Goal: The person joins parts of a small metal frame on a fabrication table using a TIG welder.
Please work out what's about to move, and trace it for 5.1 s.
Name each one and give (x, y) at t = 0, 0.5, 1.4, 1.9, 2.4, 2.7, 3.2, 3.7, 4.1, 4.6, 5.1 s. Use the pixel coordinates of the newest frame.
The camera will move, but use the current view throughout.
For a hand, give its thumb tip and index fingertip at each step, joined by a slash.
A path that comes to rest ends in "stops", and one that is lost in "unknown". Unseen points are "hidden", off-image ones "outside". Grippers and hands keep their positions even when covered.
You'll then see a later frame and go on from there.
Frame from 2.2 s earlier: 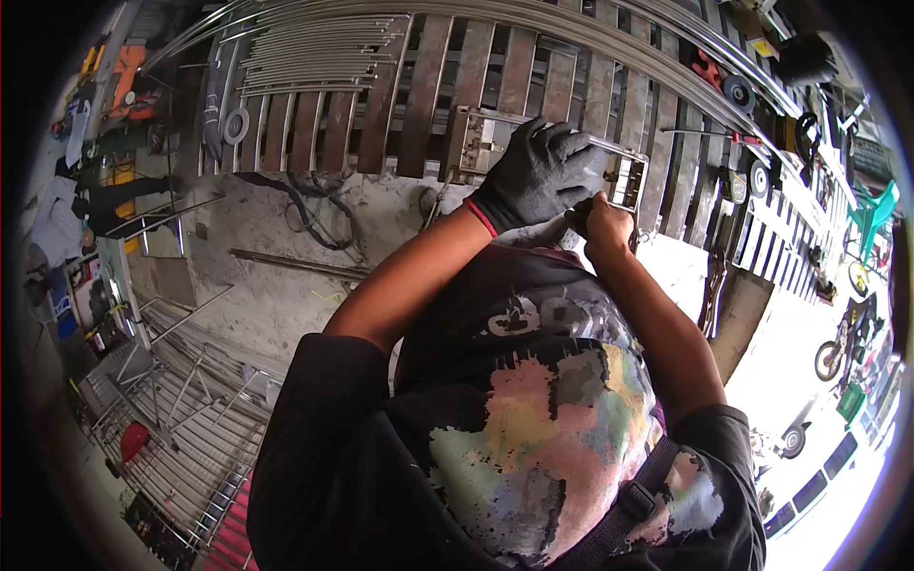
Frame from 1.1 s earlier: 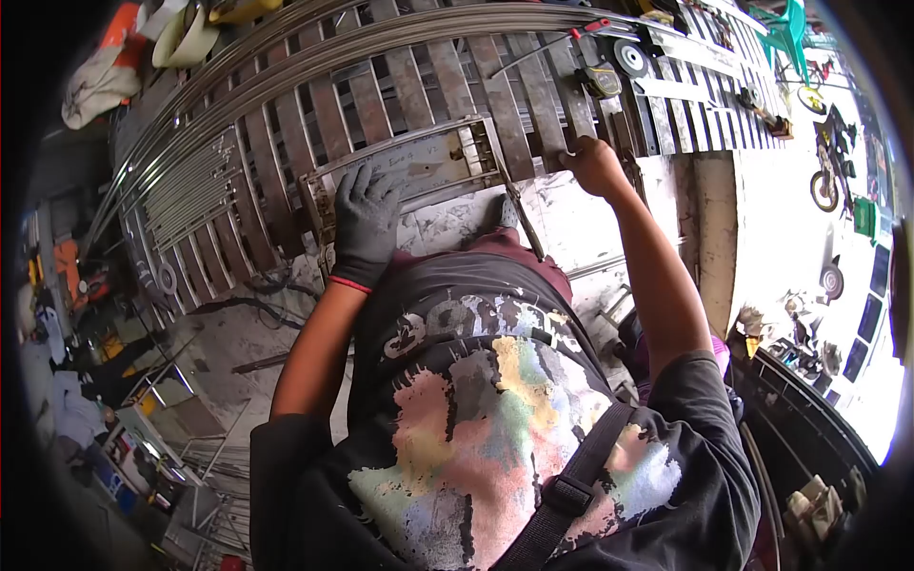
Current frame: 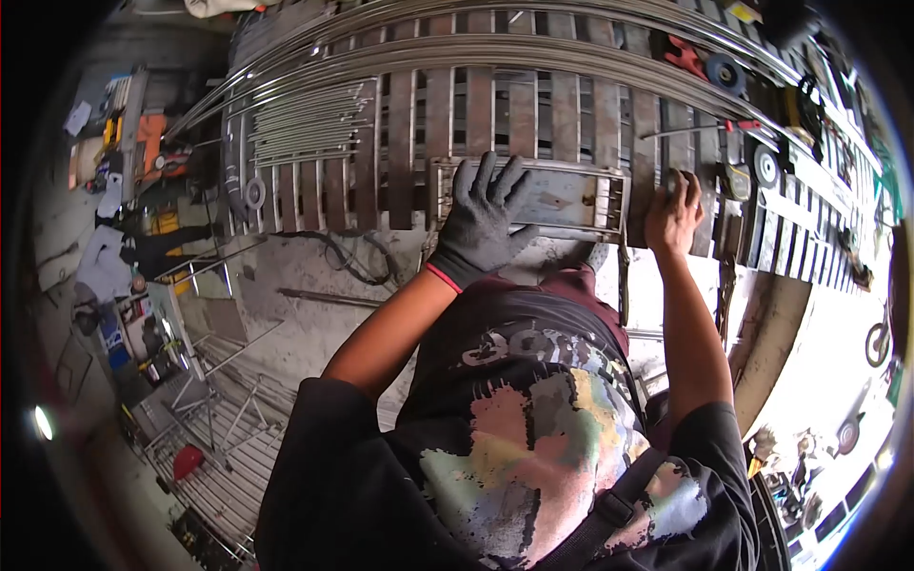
short steel rod: hidden hidden hidden (636, 263) (717, 297) (719, 316) (734, 333) (722, 317) (604, 234) (536, 208) (534, 223)
pair of short steel rods: hidden hidden (375, 154) (609, 254) (498, 188) (501, 185) (506, 181) (502, 182) (559, 189) stops
left hand: (531, 228)/(528, 172) (311, 169)/(303, 150) (358, 167)/(358, 156) (582, 271)/(575, 258) (592, 205)/(576, 199) (598, 203)/(584, 195) (587, 200)/(578, 189) (589, 203)/(587, 150) (572, 237)/(568, 233) (531, 212)/(536, 198) (523, 215)/(535, 192)
right hand: (663, 190)/(676, 169) (664, 190)/(673, 167) (618, 202)/(615, 189) (636, 262)/(625, 266) (782, 320)/(765, 309) (778, 339)/(763, 323) (787, 365)/(773, 348) (783, 347)/(765, 334) (643, 237)/(629, 241) (591, 202)/(570, 207) (575, 201)/(563, 216)

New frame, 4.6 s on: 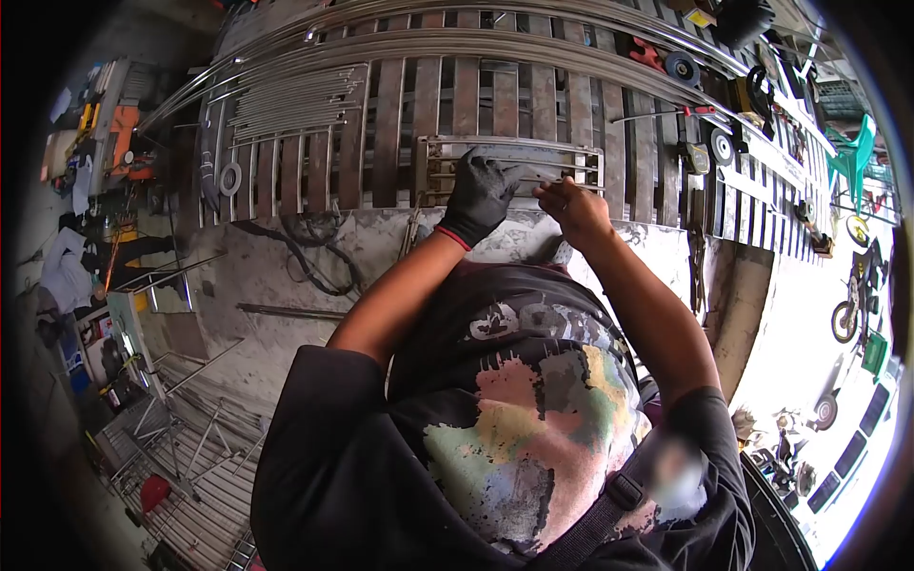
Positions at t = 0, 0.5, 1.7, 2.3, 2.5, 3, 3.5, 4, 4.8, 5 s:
short steel rod: (520, 181) (517, 195) (537, 188) stops
left hand: (517, 182)/(522, 169) (511, 183)/(522, 162) (556, 187)/(547, 137) (526, 179)/(516, 130) (527, 178)/(517, 130) (527, 180)/(518, 133) (533, 180)/(527, 134) (546, 165)/(533, 119) (547, 161)/(534, 126) (544, 163)/(533, 139)
right hand: (569, 176)/(549, 183) (554, 176)/(544, 190) (616, 209)/(616, 205) (633, 217)/(631, 188) (632, 222)/(628, 201) (639, 221)/(641, 185) (639, 224)/(638, 191) (636, 217)/(637, 191) (636, 167)/(655, 150) (637, 170)/(650, 156)

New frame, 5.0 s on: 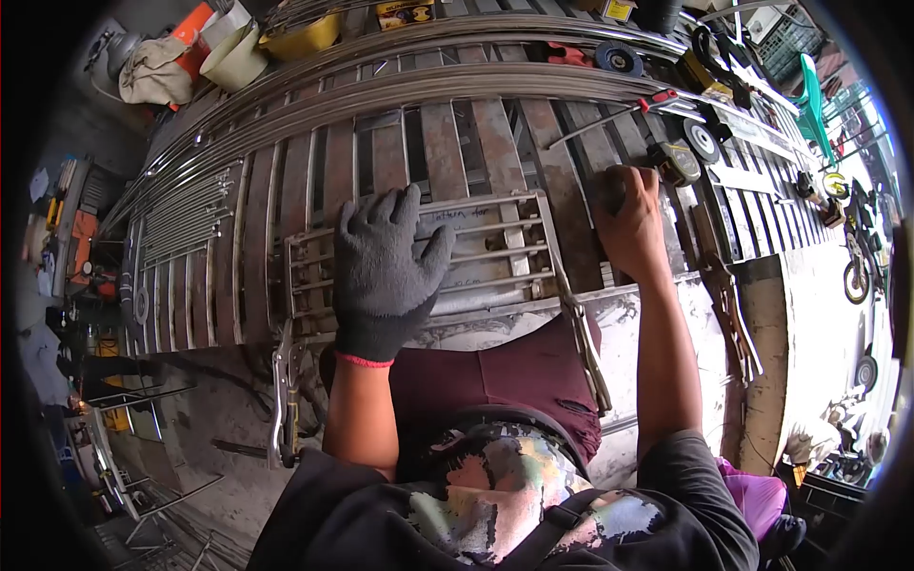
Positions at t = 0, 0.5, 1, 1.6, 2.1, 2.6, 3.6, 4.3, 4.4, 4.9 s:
left hand: (443, 228)/(416, 194) (452, 237)/(424, 204) (439, 255)/(432, 237) (454, 266)/(424, 227) (458, 289)/(413, 239) (457, 276)/(390, 214) (440, 442)/(434, 445) (114, 302)/(101, 310) (125, 290)/(114, 296) (129, 298)/(127, 300)
right hand: (603, 203)/(615, 174) (592, 171)/(600, 159) (602, 202)/(614, 188) (606, 217)/(616, 199) (604, 216)/(614, 202) (604, 212)/(611, 199) (603, 220)/(623, 184) (599, 216)/(610, 188) (594, 220)/(609, 193) (605, 214)/(618, 192)

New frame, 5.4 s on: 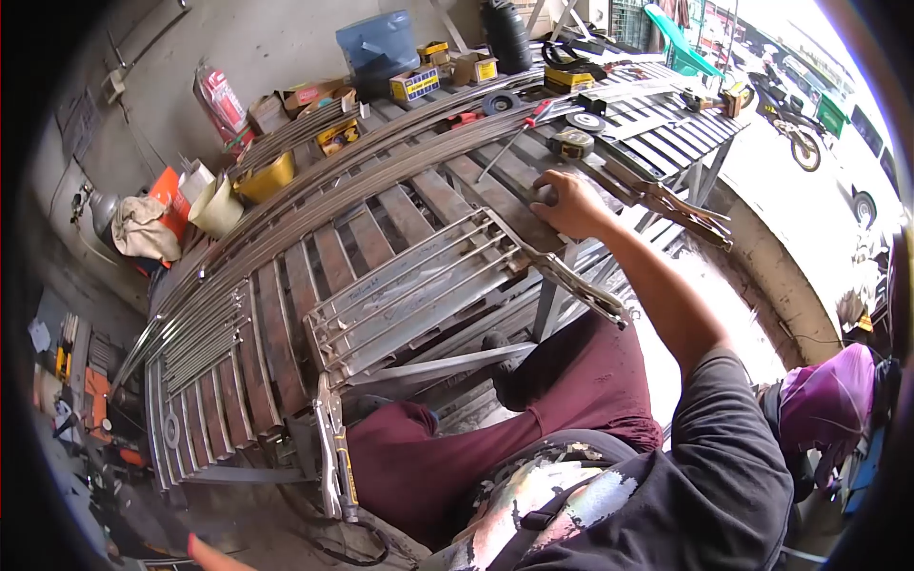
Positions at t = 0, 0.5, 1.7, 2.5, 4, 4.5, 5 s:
black TIG welding torch: hidden hidden (430, 145) (322, 262) stops
right hand: (540, 209)/(541, 190) (556, 445)/(455, 306) (521, 172)/(468, 99) (364, 267)/(324, 233) (362, 276)/(328, 246) (363, 274)/(325, 251) (364, 276)/(329, 239)

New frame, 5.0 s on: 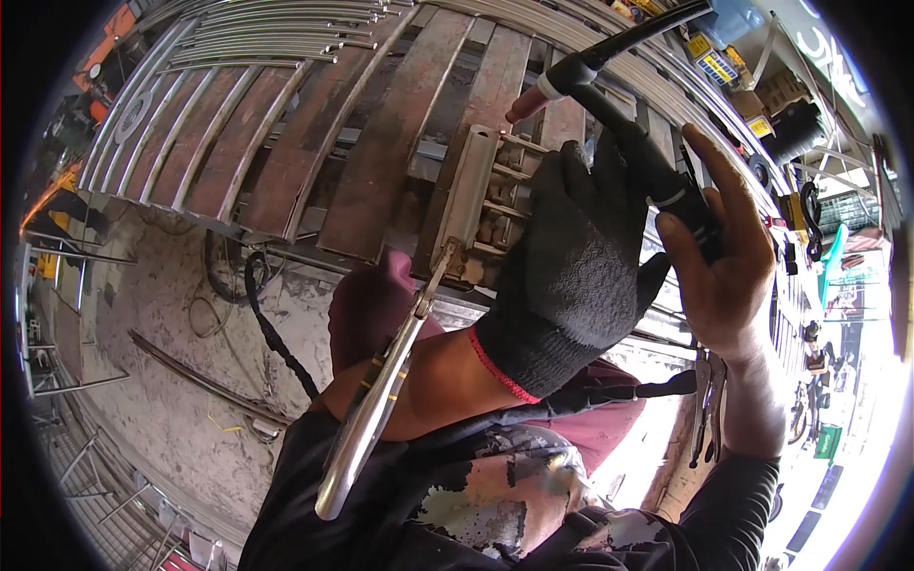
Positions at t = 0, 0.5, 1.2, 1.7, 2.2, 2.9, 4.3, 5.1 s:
black TIG welding torch: (636, 146) (624, 143) (628, 144) (632, 167) (623, 181) (629, 187) (653, 223) (630, 238)
left hand: (645, 250)/(625, 148) (655, 255)/(618, 154) (644, 252)/(619, 151) (648, 258)/(609, 167) (641, 269)/(594, 217) (639, 261)/(613, 208) (673, 331)/(637, 224) (639, 316)/(620, 248)
right hand: (667, 222)/(689, 138) (666, 221)/(676, 134) (667, 220)/(678, 137) (671, 251)/(700, 161) (663, 263)/(682, 176) (665, 264)/(686, 173) (682, 305)/(719, 216) (664, 308)/(690, 226)

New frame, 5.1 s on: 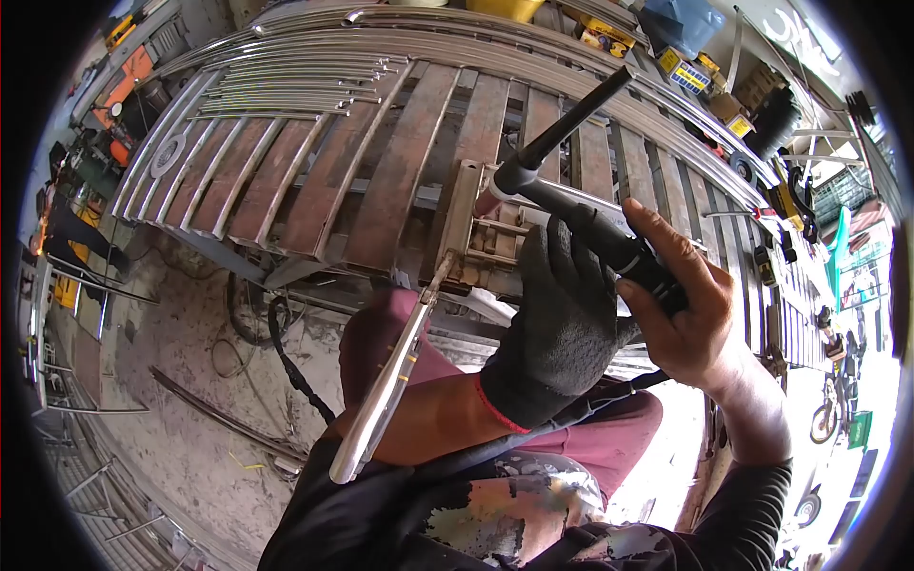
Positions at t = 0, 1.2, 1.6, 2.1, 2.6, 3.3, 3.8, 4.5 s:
black TIG welding torch: (590, 226) (585, 232) (582, 233) (594, 229) (589, 238) (582, 248) (589, 248) hidden
left hand: (623, 305)/(596, 246) (608, 298)/(596, 246) (602, 298)/(586, 250) (622, 302)/(593, 243) (593, 304)/(585, 251) (599, 302)/(593, 253) (600, 308)/(584, 254) (638, 314)/(607, 230)
right hand: (635, 285)/(634, 204) (631, 284)/(633, 205) (629, 287)/(625, 211) (636, 284)/(650, 201) (638, 307)/(647, 219) (631, 311)/(635, 227) (644, 302)/(659, 208) unknown

